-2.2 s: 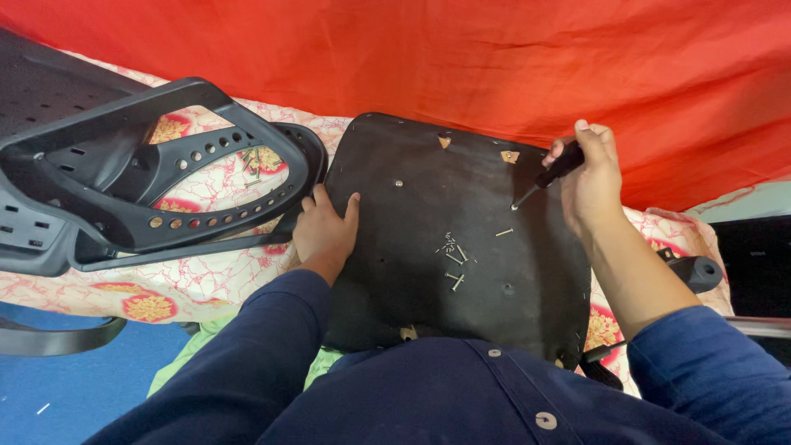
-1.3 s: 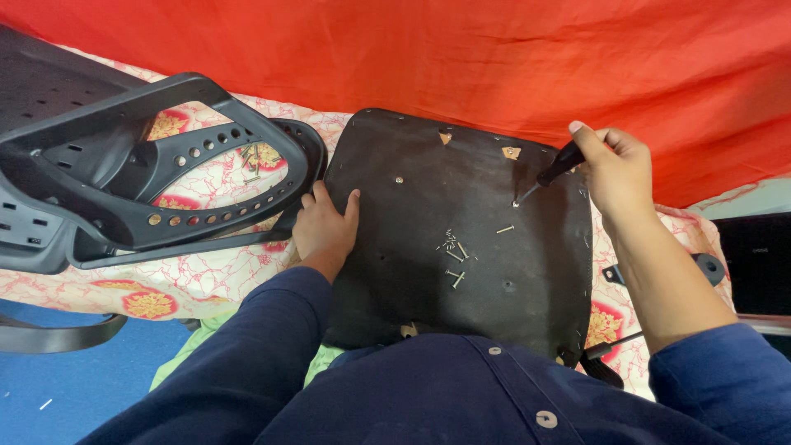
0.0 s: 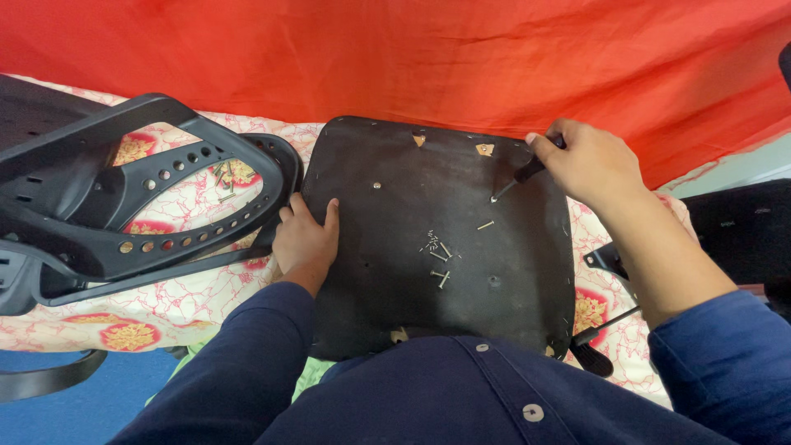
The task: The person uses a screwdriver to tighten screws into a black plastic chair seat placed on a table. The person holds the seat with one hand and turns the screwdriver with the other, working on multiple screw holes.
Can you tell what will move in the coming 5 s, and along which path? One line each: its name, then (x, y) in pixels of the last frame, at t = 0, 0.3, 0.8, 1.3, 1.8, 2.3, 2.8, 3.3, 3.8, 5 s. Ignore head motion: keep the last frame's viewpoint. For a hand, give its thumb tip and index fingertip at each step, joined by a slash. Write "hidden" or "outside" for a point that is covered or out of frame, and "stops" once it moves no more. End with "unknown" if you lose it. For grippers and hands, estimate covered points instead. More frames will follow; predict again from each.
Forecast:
right hand: (530, 144)/(552, 147) (526, 149)/(561, 154) (527, 144)/(553, 150) (532, 158)/(558, 143) (529, 157)/(554, 142) (521, 153)/(548, 151) (519, 148)/(544, 148) (527, 144)/(547, 149) (535, 152)/(546, 146) (529, 152)/(542, 127)

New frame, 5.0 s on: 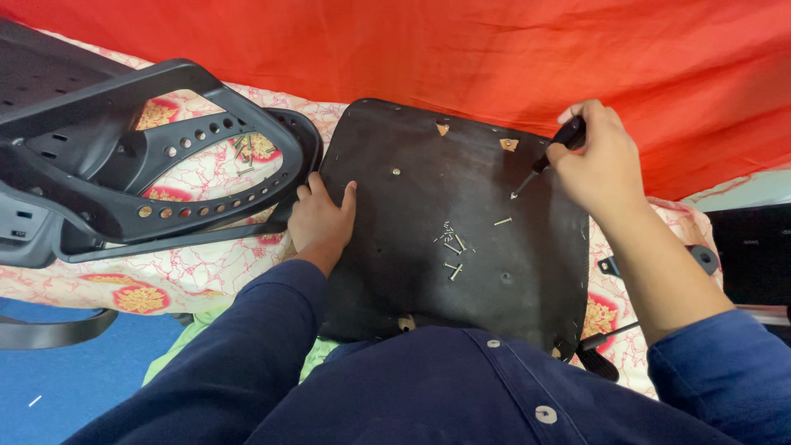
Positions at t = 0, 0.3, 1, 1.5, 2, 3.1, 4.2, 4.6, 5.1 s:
right hand: (555, 147)/(571, 122) (573, 114)/(555, 134) (589, 109)/(568, 122) (575, 114)/(579, 128) (601, 113)/(573, 127) (574, 123)/(569, 134) (612, 113)/(578, 137) (606, 113)/(593, 130) (577, 136)/(576, 133)

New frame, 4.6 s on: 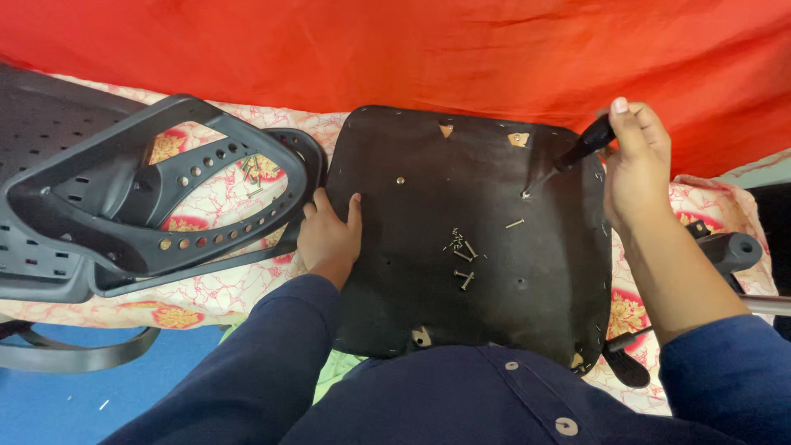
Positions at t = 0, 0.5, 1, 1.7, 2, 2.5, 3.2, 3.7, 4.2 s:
right hand: (622, 102)/(610, 121) (591, 129)/(591, 125) (575, 149)/(595, 131) (569, 142)/(581, 136) (561, 132)/(588, 133) (569, 130)/(593, 130) (571, 132)/(594, 135) (573, 129)/(595, 138) (570, 143)/(593, 121)

